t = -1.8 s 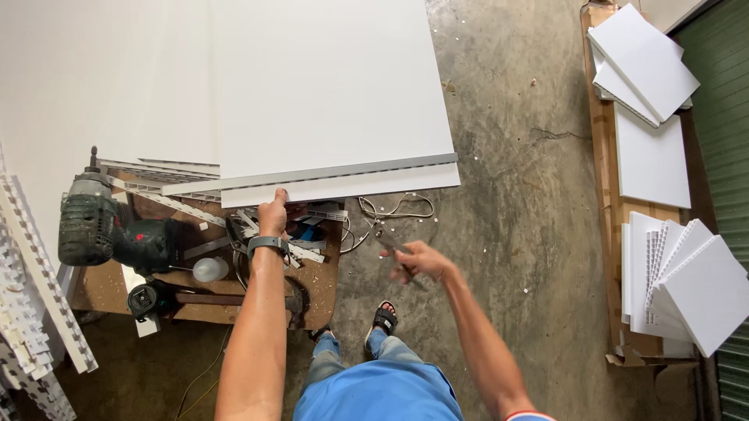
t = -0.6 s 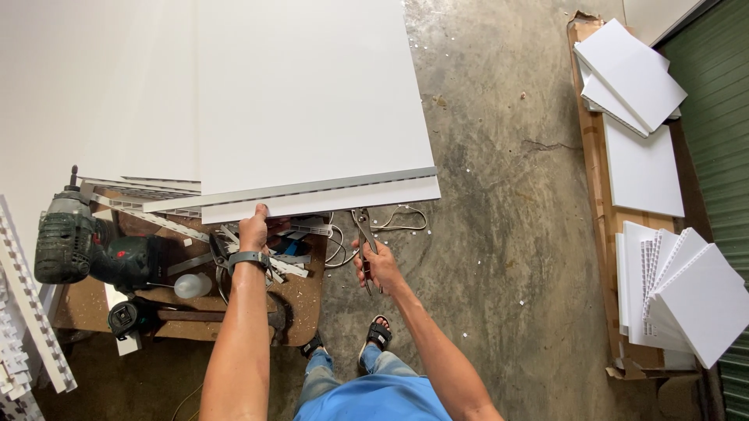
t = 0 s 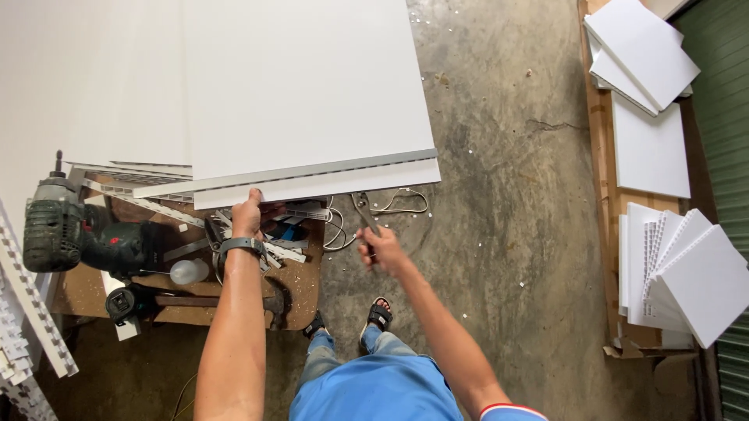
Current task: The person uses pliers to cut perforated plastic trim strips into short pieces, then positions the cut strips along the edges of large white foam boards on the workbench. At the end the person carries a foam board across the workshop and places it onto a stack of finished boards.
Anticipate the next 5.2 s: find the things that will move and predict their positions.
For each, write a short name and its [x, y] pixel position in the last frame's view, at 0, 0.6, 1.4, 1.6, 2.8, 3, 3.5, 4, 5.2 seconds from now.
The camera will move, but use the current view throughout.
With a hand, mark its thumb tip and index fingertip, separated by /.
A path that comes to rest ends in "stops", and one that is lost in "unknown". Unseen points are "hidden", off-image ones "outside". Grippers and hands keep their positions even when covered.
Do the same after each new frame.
silver slip-joint pliers: [369, 225] [372, 224] [342, 267] [315, 269] [374, 226] [369, 226] [393, 224] [327, 224] [380, 231]
left hand: [255, 189]/[271, 198] [256, 189]/[274, 199] [270, 187]/[283, 198] [266, 186]/[282, 197] [280, 185]/[292, 193] [304, 181]/[310, 187] [305, 181]/[313, 187] [300, 187]/[308, 194] [299, 188]/[307, 193]
right hand: [366, 228]/[360, 236] [370, 229]/[364, 240] [343, 277]/[335, 279] [318, 279]/[316, 282] [375, 234]/[362, 224] [368, 230]/[355, 223] [392, 218]/[388, 230] [332, 224]/[319, 233] [384, 239]/[370, 229]

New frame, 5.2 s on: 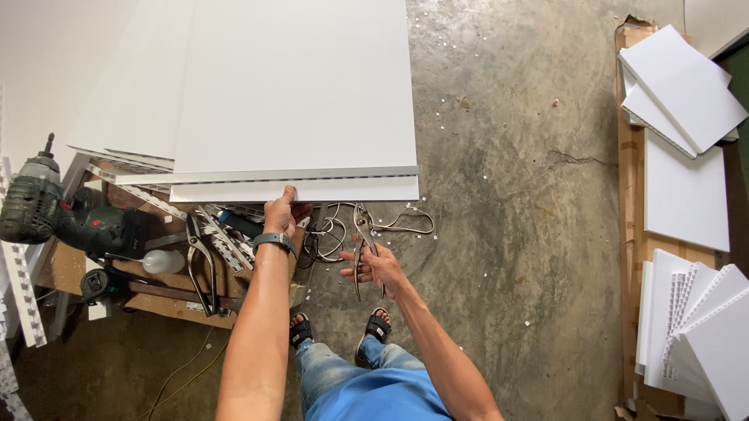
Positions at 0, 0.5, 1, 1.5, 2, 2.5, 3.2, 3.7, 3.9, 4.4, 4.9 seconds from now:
silver slip-joint pliers: [364, 237] [362, 240] [363, 236] [374, 228] [341, 227] [402, 218] [369, 228] [370, 226] [381, 221] [348, 212] [389, 223]
right hand: [367, 246]/[355, 235] [366, 249]/[352, 239] [364, 237]/[349, 235] [371, 233]/[365, 245] [339, 228]/[328, 233] [400, 220]/[393, 230] [371, 241]/[362, 229] [368, 230]/[357, 225] [380, 227]/[372, 236] [339, 212]/[327, 213] [386, 227]/[380, 238]

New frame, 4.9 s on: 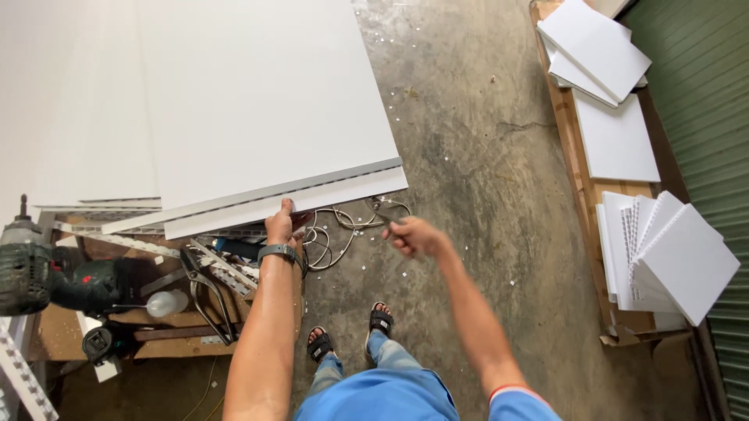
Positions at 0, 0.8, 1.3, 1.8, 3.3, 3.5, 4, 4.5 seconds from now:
silver slip-joint pliers: [392, 221] [375, 270] [386, 225] [409, 216] [393, 231] [370, 208] [262, 133] [270, 138]
left hand: [287, 196]/[297, 203] [284, 198]/[296, 205] [285, 198]/[295, 205] [284, 199]/[293, 206] [285, 201]/[298, 212] [284, 211]/[296, 215] [290, 375]/[301, 365] [263, 385]/[284, 372]
right hand: [390, 226]/[387, 238] [378, 278]/[377, 283] [389, 230]/[378, 226] [408, 216]/[406, 227] [392, 245]/[381, 239] [373, 226]/[368, 211] [279, 159]/[273, 127] [285, 195]/[270, 177]

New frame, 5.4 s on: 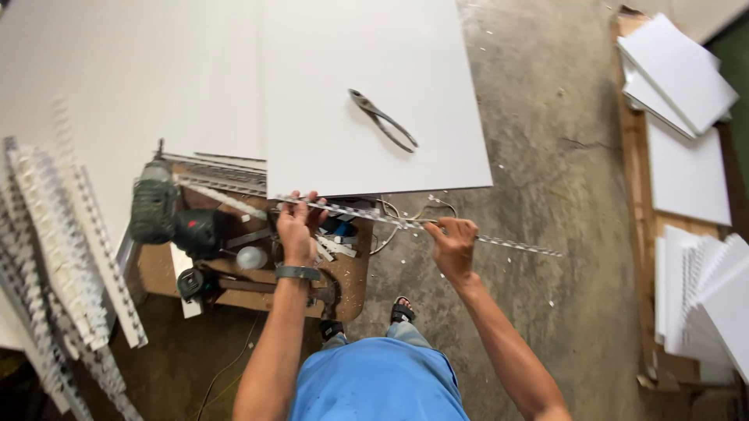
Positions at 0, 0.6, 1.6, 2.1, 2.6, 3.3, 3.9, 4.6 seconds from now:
long gray perforated trim strip: [418, 226] [415, 206] [403, 195] [395, 197] [394, 199] [389, 200] [396, 200] [406, 192]
left hand: [297, 200]/[297, 191] [297, 195]/[271, 194] [293, 196]/[268, 195] [297, 199]/[260, 193] [304, 203]/[266, 193] [327, 207]/[308, 177] [379, 202]/[364, 168] [285, 210]/[264, 179]
right hand: [436, 229]/[426, 226] [423, 209]/[421, 202] [417, 199]/[418, 189] [368, 202]/[388, 182] [362, 202]/[386, 184] [392, 200]/[418, 177] [424, 200]/[437, 170] [435, 193]/[451, 160]

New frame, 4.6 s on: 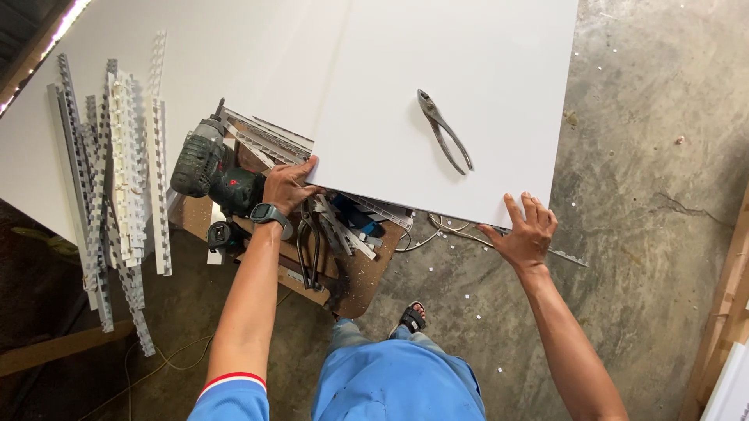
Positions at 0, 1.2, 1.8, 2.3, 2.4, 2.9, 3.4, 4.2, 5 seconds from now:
silver slip-joint pliers: [440, 125] [440, 125] [440, 125] [440, 125] [440, 125] [440, 125] [440, 125] [440, 125] [431, 101]
long gray perforated trim strip: [447, 215] [413, 204] [411, 202] [415, 199] [417, 198] [413, 202] [398, 296] [222, 377] [214, 294]
left hand: [325, 192]/[315, 156] [299, 175]/[292, 150] [293, 173]/[288, 145] [299, 171]/[294, 138] [300, 171]/[295, 137] [319, 186]/[318, 157] [473, 280]/[480, 259] [210, 332]/[208, 318] [206, 260]/[215, 236]
right hand: [477, 228]/[507, 199] [503, 231]/[528, 232] [501, 232]/[525, 232] [502, 233]/[522, 233] [506, 233]/[520, 233] [515, 236]/[523, 231] [516, 263]/[521, 262] [289, 227]/[309, 202] [443, 124]/[465, 108]

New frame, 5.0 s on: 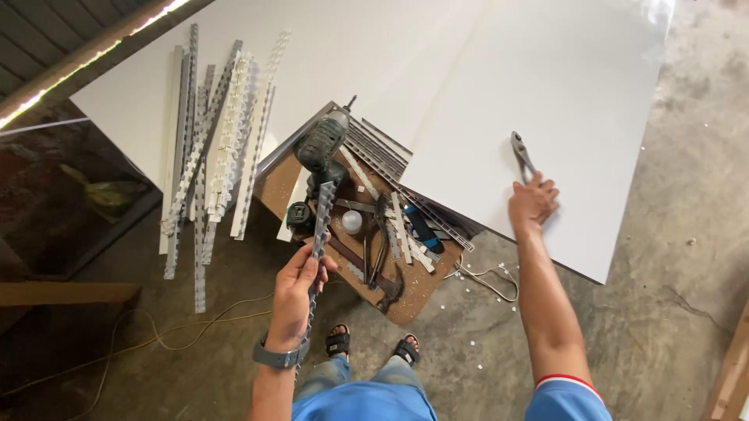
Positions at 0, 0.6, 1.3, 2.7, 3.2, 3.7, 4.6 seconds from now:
silver slip-joint pliers: [525, 165] [487, 205] [484, 233] [519, 300] [502, 300] [484, 299] [483, 261]
long gray perforated trim strip: [312, 292] [405, 216] [422, 224] hidden [356, 351] [385, 368] [373, 266]
left hand: [314, 259]/[324, 237] [431, 169]/[442, 158] [464, 195]/[480, 176] unknown
right hand: [516, 185]/[540, 176] [496, 229]/[477, 237] [496, 289]/[487, 249] [496, 321]/[496, 311] [479, 325]/[484, 308] [468, 326]/[468, 309] [479, 310]/[486, 280]

